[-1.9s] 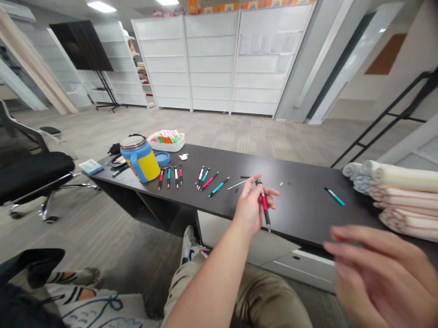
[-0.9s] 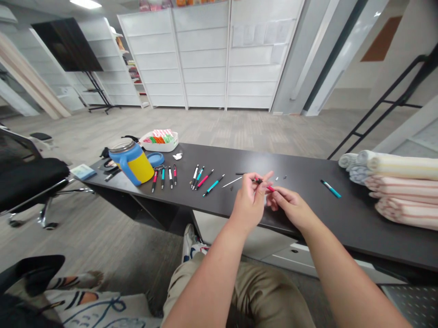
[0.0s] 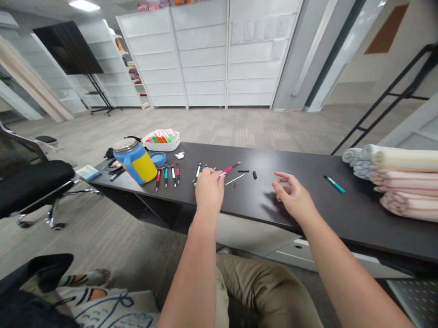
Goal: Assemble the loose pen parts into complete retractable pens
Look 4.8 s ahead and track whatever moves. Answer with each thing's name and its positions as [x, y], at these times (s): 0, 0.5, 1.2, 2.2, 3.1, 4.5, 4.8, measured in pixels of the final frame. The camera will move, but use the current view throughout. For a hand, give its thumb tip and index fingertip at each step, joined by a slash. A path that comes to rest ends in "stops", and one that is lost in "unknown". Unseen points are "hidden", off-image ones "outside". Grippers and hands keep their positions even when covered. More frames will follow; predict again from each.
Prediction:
red retractable pen: [228, 170] [212, 178] hidden hidden hidden hidden hidden
teal pen barrel: [335, 184] [335, 184] [333, 182] [221, 171] [225, 168] [230, 174] [229, 178]
white ink refill: [235, 179] [235, 179] [235, 179] [233, 180] [277, 154] [295, 166] [281, 169]
left hand: [222, 176]/[224, 174] [209, 179]/[207, 175] [232, 177]/[233, 178] [218, 163]/[218, 166] [224, 161]/[221, 161] [229, 173]/[226, 167] [226, 172]/[225, 166]
right hand: [272, 184]/[275, 174] [273, 185]/[271, 184] [335, 187]/[341, 187] [244, 177]/[240, 173] [284, 161]/[283, 158] [285, 175]/[286, 171] [277, 176]/[281, 176]

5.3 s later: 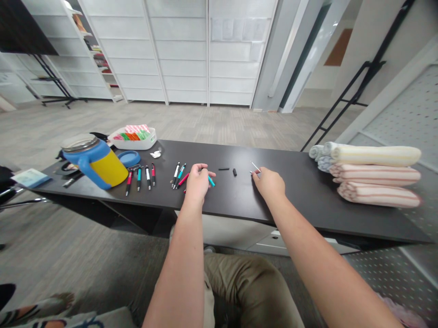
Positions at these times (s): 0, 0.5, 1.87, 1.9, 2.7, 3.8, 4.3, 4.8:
teal pen barrel: [209, 179] [218, 174] [219, 170] [221, 170] [229, 174] [208, 167] [199, 165] [200, 166]
white ink refill: [257, 168] [245, 176] [251, 168] [252, 169] [247, 177] [218, 164] [210, 161] [210, 162]
small white pen part: [251, 172] [239, 175] hidden hidden hidden hidden hidden hidden
left hand: [209, 170]/[207, 166] [214, 168]/[211, 167] [216, 169]/[216, 168] [216, 169]/[216, 168] [224, 170]/[223, 170] [203, 166]/[202, 166] [195, 165]/[194, 165] [195, 165]/[195, 165]
right hand: [254, 174]/[257, 176] [243, 177]/[244, 178] [250, 172]/[246, 173] [250, 172]/[247, 174] [242, 178]/[241, 177] [225, 169]/[225, 169] [231, 167]/[226, 164] [217, 184]/[213, 183]

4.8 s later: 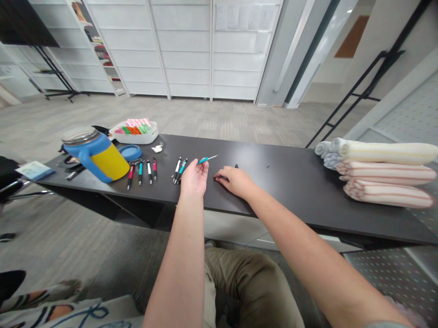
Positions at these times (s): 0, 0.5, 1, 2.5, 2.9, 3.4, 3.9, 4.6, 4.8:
teal pen barrel: [202, 161] [200, 161] [205, 162] [209, 162] [212, 163] [217, 165] stops
white ink refill: [212, 158] [213, 161] [219, 163] [222, 162] [223, 163] hidden hidden hidden hidden
left hand: [197, 160]/[197, 160] [196, 159]/[194, 159] [199, 158]/[196, 158] [203, 158]/[201, 159] [206, 159]/[204, 159] [212, 160]/[211, 159] stops
right hand: [219, 179]/[214, 179] [223, 171]/[223, 171] [228, 166]/[227, 166] [230, 166]/[230, 163] [229, 167]/[228, 165] [226, 169]/[224, 168] stops

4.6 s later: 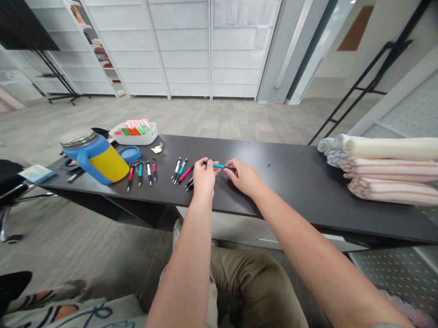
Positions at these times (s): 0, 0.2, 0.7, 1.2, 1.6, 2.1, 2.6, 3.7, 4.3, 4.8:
teal pen barrel: [216, 166] [216, 166] [216, 166] [218, 166] [205, 163] [176, 164] [186, 162] [207, 156] [210, 160] [209, 163]
thin black pen tube: [231, 169] [229, 169] [229, 169] [227, 172] [218, 168] [188, 168] [197, 168] [220, 160] stops
left hand: [210, 161]/[207, 159] [210, 161]/[207, 159] [211, 161]/[209, 158] [214, 162]/[211, 156] [198, 157]/[197, 154] [169, 157]/[169, 155] [181, 155]/[181, 154] [200, 153]/[200, 148] [190, 156]/[196, 160] [189, 155]/[198, 166]
right hand: [226, 170]/[226, 169] [226, 170]/[225, 171] [225, 171]/[226, 174] [225, 171]/[227, 177] [230, 158]/[226, 167] [209, 152]/[207, 153] [223, 174]/[223, 178] [233, 166]/[235, 166] [230, 166]/[228, 164] [229, 164]/[226, 164]

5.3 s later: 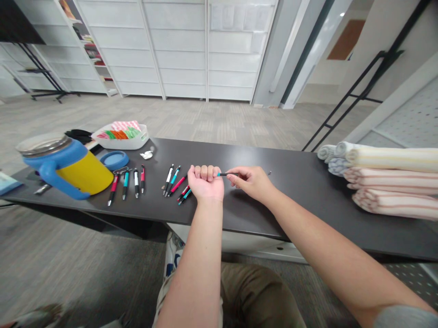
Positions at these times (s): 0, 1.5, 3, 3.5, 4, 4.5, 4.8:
teal pen barrel: [212, 174] [217, 177] [219, 177] [221, 177] [219, 175] [223, 175] [219, 174]
small metal pen tip: [270, 173] [270, 173] [270, 173] [270, 173] [261, 174] [252, 175] [239, 177]
left hand: [194, 165]/[199, 179] [201, 164]/[202, 177] [200, 167]/[205, 180] [202, 167]/[207, 180] [200, 163]/[205, 175] [207, 165]/[209, 172] [202, 167]/[205, 173]
right hand: [228, 178]/[226, 176] [235, 182]/[232, 179] [231, 181]/[230, 179] [230, 182]/[229, 179] [260, 170]/[263, 162] [253, 175]/[253, 175] [238, 181]/[239, 177]

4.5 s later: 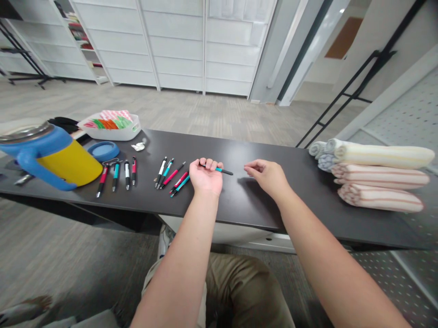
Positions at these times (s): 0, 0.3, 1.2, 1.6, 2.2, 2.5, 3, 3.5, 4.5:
teal pen barrel: [216, 169] [212, 167] [214, 167] [215, 167] [213, 168] [215, 167] [220, 168] [218, 178] [232, 166]
black rubber pen grip: [227, 172] [223, 169] [225, 169] [226, 169] [224, 170] [225, 171] [231, 173] [228, 184] [244, 174]
small metal pen tip: [244, 169] [231, 171] [231, 171] [232, 171] [230, 172] [231, 172] hidden hidden hidden
left hand: [200, 158]/[202, 165] [194, 160]/[197, 166] [198, 158]/[199, 165] [199, 158]/[200, 165] [198, 159]/[199, 166] [199, 157]/[200, 166] [198, 151]/[203, 166] [197, 148]/[197, 173] [192, 161]/[193, 164]
right hand: [246, 169]/[245, 169] [230, 175]/[231, 171] [230, 174]/[231, 172] [231, 171]/[230, 174] [230, 176]/[230, 176] [230, 175]/[231, 180] [238, 172]/[244, 188] [233, 183]/[240, 196] [248, 178]/[243, 186]

